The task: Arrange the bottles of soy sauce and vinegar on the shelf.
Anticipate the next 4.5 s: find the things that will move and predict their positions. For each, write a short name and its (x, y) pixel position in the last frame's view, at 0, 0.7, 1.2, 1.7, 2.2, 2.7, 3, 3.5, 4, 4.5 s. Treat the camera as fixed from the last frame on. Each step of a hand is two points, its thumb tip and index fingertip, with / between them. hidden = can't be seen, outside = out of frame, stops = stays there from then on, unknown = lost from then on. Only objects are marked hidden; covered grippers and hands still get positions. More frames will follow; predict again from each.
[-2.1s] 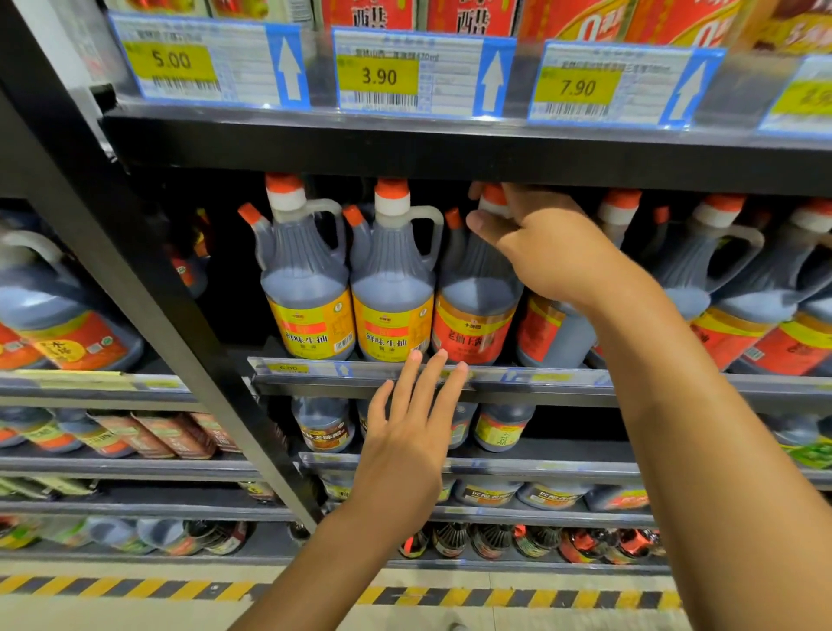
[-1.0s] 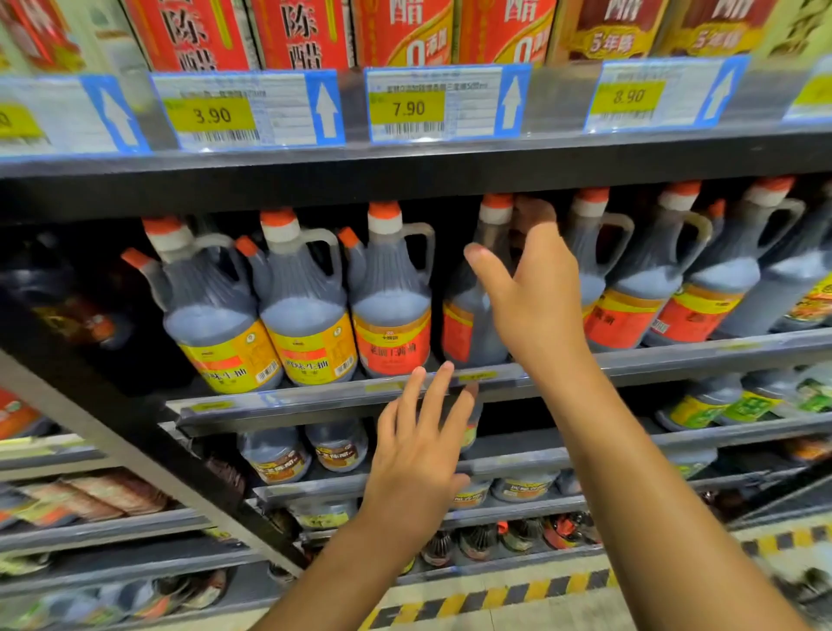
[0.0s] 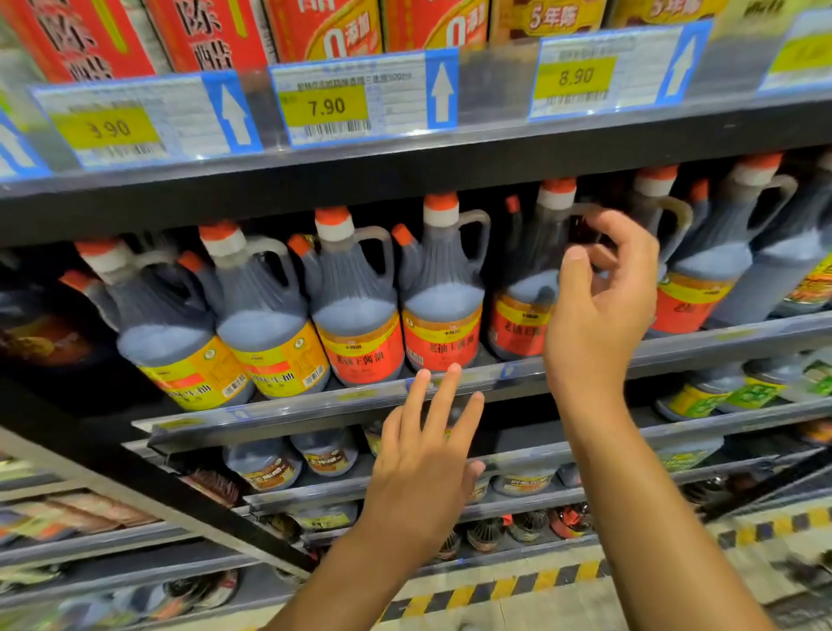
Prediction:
red-label soy sauce jug: (647, 228) (647, 228) (647, 228) (619, 271) (632, 268) (632, 267) (611, 267) (606, 269) (616, 271) (616, 271)
red-label soy sauce jug: (706, 260) (706, 260) (706, 260) (706, 260) (706, 260) (706, 260) (706, 260) (706, 260) (706, 260) (683, 261)
left hand: (468, 475)/(465, 406) (448, 445)/(489, 393) (540, 455)/(536, 388) (559, 421)/(562, 369) (567, 432)/(565, 377) (574, 435)/(577, 385) (546, 421)/(591, 371) (550, 414)/(592, 372) (594, 426)/(597, 376) (614, 407)/(616, 378)
right hand: (581, 250)/(588, 216) (588, 196)/(563, 207) (692, 254)/(730, 222) (663, 197)/(645, 193) (733, 240)/(748, 205) (701, 214)/(686, 204) (668, 214)/(646, 174) (653, 203)/(628, 155) (786, 226)/(810, 193) (756, 197)/(734, 203)

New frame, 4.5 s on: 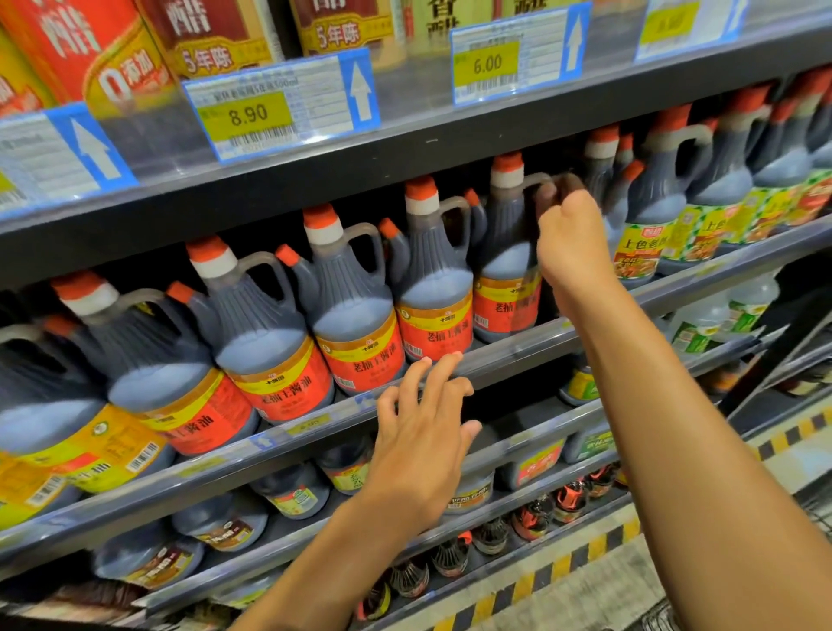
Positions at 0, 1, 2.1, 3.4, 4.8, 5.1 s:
red-label soy sauce jug: (605, 195) (605, 195) (585, 238) stops
left hand: (469, 416)/(467, 387) (474, 423)/(477, 374) (478, 500)/(479, 401) (469, 484)/(464, 402) (531, 442)/(508, 376) (565, 412)/(513, 375)
right hand: (548, 192)/(537, 200) (578, 233)/(615, 202) (598, 205)/(590, 166) (567, 205)/(613, 200) (682, 156)/(713, 173) (650, 143)/(675, 166)

